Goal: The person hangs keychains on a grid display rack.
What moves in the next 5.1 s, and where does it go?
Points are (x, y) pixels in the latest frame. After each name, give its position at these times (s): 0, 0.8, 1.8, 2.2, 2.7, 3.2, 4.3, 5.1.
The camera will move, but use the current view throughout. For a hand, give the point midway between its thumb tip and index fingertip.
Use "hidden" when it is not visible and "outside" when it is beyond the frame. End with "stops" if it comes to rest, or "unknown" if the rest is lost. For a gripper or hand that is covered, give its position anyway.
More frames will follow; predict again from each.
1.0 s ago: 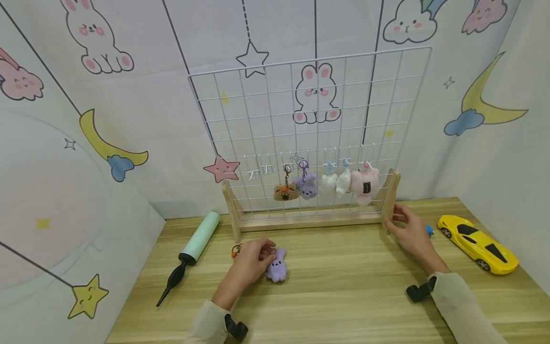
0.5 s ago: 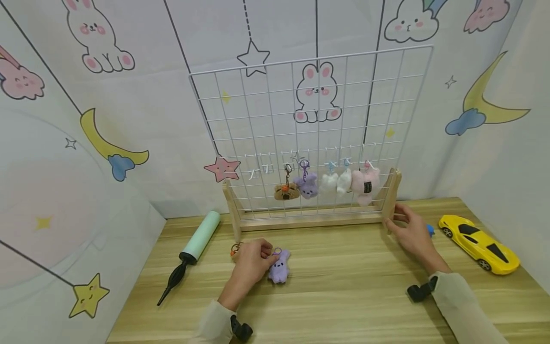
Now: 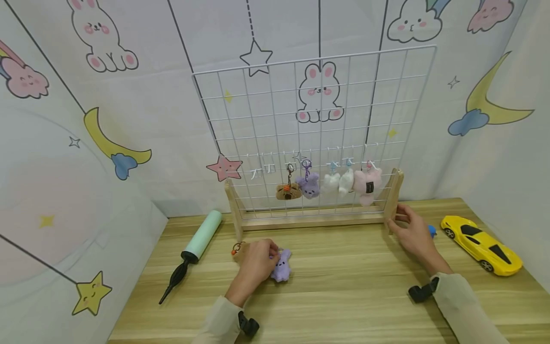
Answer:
purple plush bunny keychain: (282, 268) (283, 269) (279, 228) (279, 218) (280, 203) (276, 198) (271, 191) (271, 191)
left hand: (274, 253) (278, 247) (275, 217) (271, 197) (269, 183) (264, 178) (250, 186) (239, 229)

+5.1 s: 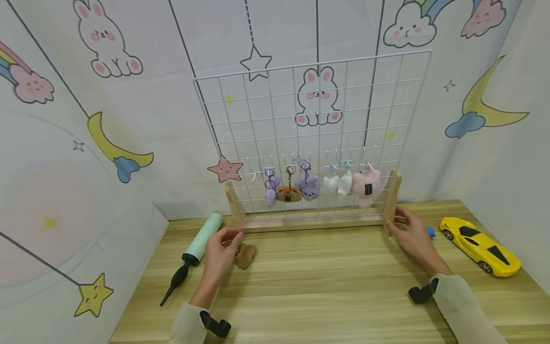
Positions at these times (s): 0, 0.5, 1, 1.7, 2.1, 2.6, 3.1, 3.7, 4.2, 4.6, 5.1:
brown plush keychain with orange charm: (246, 256) (252, 257) (261, 261) (269, 267) (272, 267) (274, 268) (273, 267) (262, 243) (257, 226) (256, 217) (256, 212)
left hand: (239, 231) (246, 244) (251, 248) (254, 256) (253, 255) (254, 256) (252, 248) (253, 227) (248, 199) (245, 184) (245, 180)

